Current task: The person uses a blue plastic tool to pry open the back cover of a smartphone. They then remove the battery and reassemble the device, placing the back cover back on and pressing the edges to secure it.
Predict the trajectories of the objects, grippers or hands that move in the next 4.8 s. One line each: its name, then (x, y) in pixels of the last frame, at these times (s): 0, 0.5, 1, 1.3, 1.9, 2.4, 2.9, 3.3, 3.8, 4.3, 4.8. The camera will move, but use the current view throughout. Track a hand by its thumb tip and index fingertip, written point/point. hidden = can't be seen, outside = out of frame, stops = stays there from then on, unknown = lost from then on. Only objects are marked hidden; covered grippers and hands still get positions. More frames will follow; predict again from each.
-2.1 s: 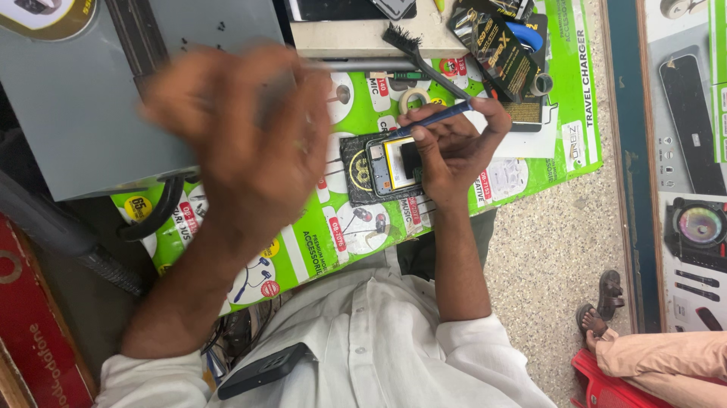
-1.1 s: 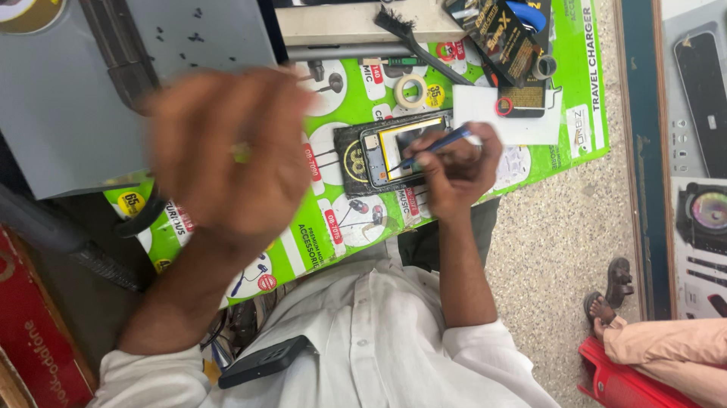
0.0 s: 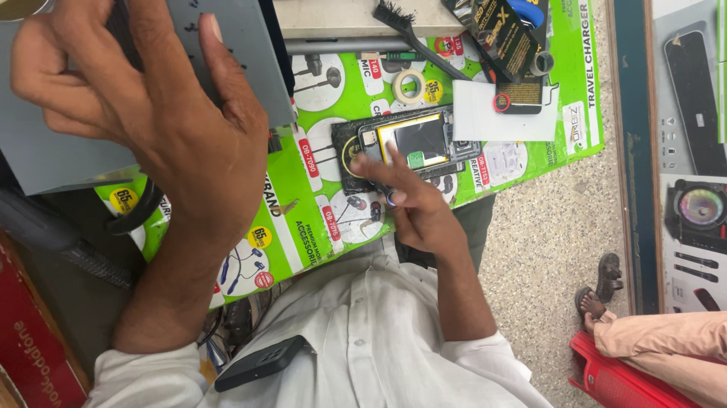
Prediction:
blue precision screwdriver: (383, 190) (393, 181) (399, 187) (397, 187) (399, 188) (403, 188) (406, 190) (407, 187) (427, 179) (406, 175) (463, 162)
left hand: (211, 68)/outside (219, 68)/outside (223, 70)/outside (227, 72)/outside (231, 64)/outside (228, 65)/outside (229, 64)/(201, 2) (228, 67)/(198, 1) (227, 65)/outside (227, 63)/(202, 0) (387, 200)/(377, 148)
right hand: (391, 195)/(394, 201) (397, 189)/(405, 186) (409, 191)/(419, 189) (398, 189)/(417, 185) (389, 203)/(417, 191) (396, 200)/(423, 184) (401, 193)/(432, 192) (387, 187)/(432, 183) (421, 181)/(471, 176) (402, 181)/(439, 166) (445, 166)/(524, 152)

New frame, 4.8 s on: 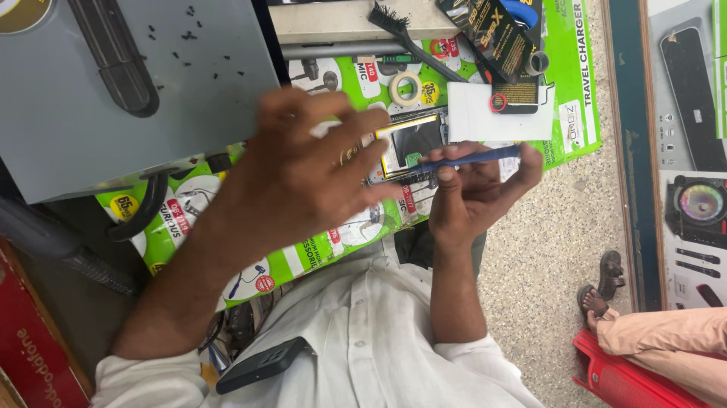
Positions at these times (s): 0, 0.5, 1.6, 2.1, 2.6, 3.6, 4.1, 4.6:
blue precision screwdriver: (460, 161) (469, 151) (419, 177) (410, 178) (397, 182) (404, 178) stops
left hand: (385, 201)/(373, 150) (382, 178)/(371, 165) (197, 65)/outside (196, 67)/outside (197, 66)/outside (192, 57)/outside (204, 66)/(200, 2) (242, 85)/(211, 21)
right hand: (443, 166)/(521, 149) (452, 159)/(534, 138) (412, 183)/(451, 172) (400, 183)/(441, 171) (399, 190)/(412, 181) (402, 180)/(431, 170) (389, 182)/(427, 170) (388, 186)/(429, 175)

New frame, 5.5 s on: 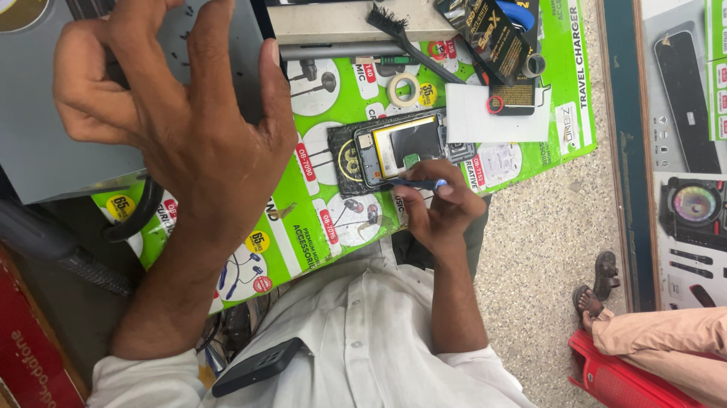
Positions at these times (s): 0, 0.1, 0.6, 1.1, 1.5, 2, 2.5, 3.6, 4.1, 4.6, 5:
blue precision screwdriver: (416, 184) (422, 181) (425, 170) (425, 168) (433, 171) (469, 148) (501, 140) (473, 94) (498, 81) stops
smartphone with open back: (412, 147) (412, 147) (412, 147) (412, 147) (412, 147) (407, 147) (410, 151) (415, 151) (414, 151) (433, 154) (418, 146)
left hand: (248, 90)/(223, 32) (246, 91)/(222, 33) (249, 89)/(225, 30) (250, 90)/(225, 31) (258, 87)/(237, 32) (385, 204)/(366, 176) (342, 130)/(336, 137) (388, 179)/(400, 141) (364, 194)/(377, 132) (375, 147)/(376, 120) (363, 117)/(373, 63)
right hand: (397, 183)/(446, 185) (415, 183)/(453, 183) (418, 177)/(461, 167) (415, 176)/(457, 164) (426, 174)/(475, 168) (470, 152)/(540, 131) (497, 145)/(572, 128) (472, 104)/(483, 80) (467, 176)/(472, 146) (461, 168)/(479, 159) (440, 194)/(458, 198)

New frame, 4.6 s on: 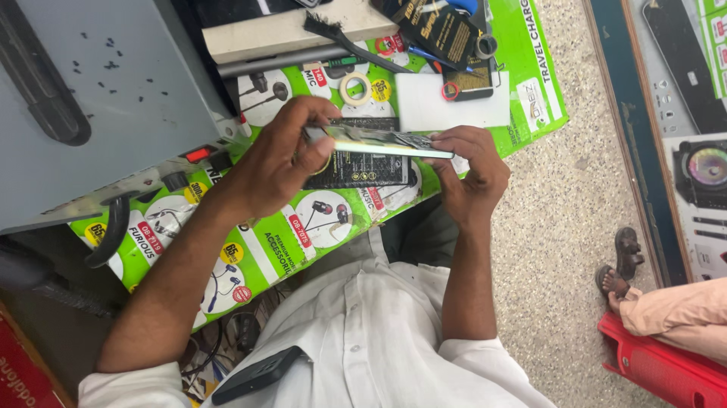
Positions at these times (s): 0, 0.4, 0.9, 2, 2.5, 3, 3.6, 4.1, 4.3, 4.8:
smartphone with open back: (386, 144) (365, 138) (377, 159) (389, 162) (410, 161) (375, 165) (361, 192) (343, 175) (337, 176) (327, 175)
left hand: (325, 146)/(329, 121) (309, 119)/(314, 67) (319, 132)/(338, 97) (373, 254)/(366, 112) (334, 184)/(380, 142) (371, 201)/(357, 112) (392, 244)/(355, 108) (366, 203)/(374, 110) (366, 202)/(376, 110) (359, 207)/(384, 115)
right hand: (426, 155)/(439, 143) (404, 183)/(420, 184) (390, 238)/(467, 146) (423, 148)/(416, 121) (467, 152)/(496, 130) (409, 156)/(408, 130) (363, 197)/(347, 174) (409, 185)/(393, 173) (403, 187)/(394, 173) (400, 189)/(392, 178)

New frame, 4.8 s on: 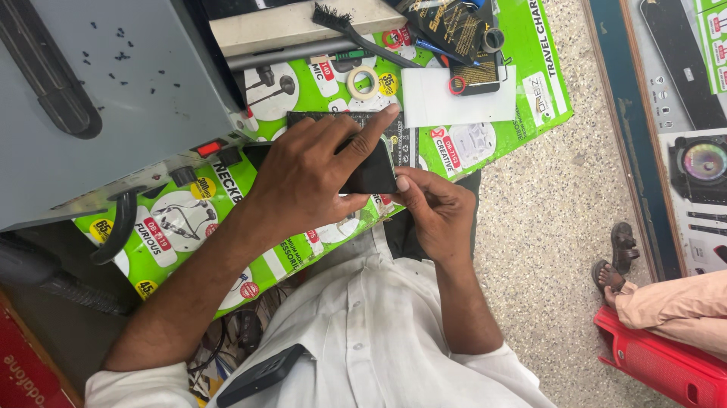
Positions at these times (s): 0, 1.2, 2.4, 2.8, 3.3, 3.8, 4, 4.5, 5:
smartphone with open back: (329, 169) (317, 171) (318, 180) (392, 139) (321, 135) (310, 133) (312, 134) (326, 158) (335, 161)
left hand: (363, 201)/(389, 106) (354, 206)/(388, 125) (346, 197)/(389, 137) (387, 197)/(378, 117) (345, 128)/(269, 74) (346, 132)/(255, 71) (348, 140)/(270, 58) (353, 136)/(300, 77) (353, 144)/(328, 86)
right hand: (404, 183)/(395, 171) (397, 190)/(389, 173) (395, 173)/(388, 156) (468, 157)/(468, 144) (394, 190)/(400, 176) (381, 194)/(376, 180) (370, 203)/(366, 189) (359, 200)/(358, 194) (369, 135)/(375, 117)

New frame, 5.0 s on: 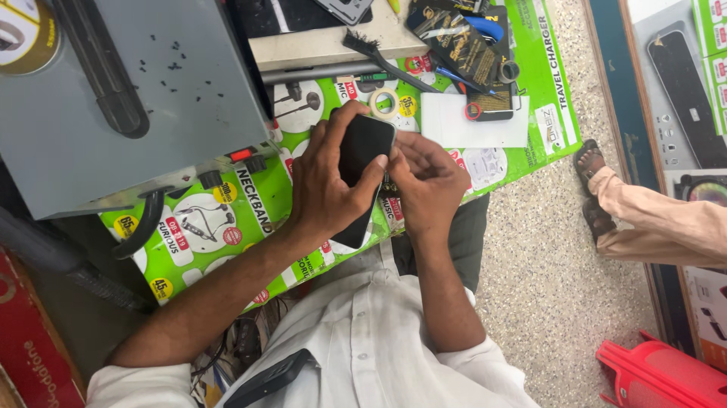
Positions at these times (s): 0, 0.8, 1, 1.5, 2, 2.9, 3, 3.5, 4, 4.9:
smartphone with open back: (361, 176) (349, 150) (348, 148) (348, 145) (346, 139) (348, 139) (345, 136) (364, 165) (378, 172) (378, 168)
left hand: (381, 160)/(363, 107) (372, 149)/(323, 83) (370, 148)/(318, 82) (373, 149)/(315, 80) (376, 144)/(306, 80) (380, 150)/(304, 87) (373, 145)/(301, 82) (394, 188)/(357, 89) (400, 185)/(385, 103) (399, 195)/(407, 126)
right hand: (393, 154)/(400, 138) (458, 196)/(447, 197) (466, 215)/(455, 216) (432, 204)/(426, 199) (406, 202)/(398, 190) (408, 197)/(401, 180) (407, 201)/(402, 183) (441, 175)/(420, 159) (420, 156)/(407, 137) (425, 172)/(418, 152)

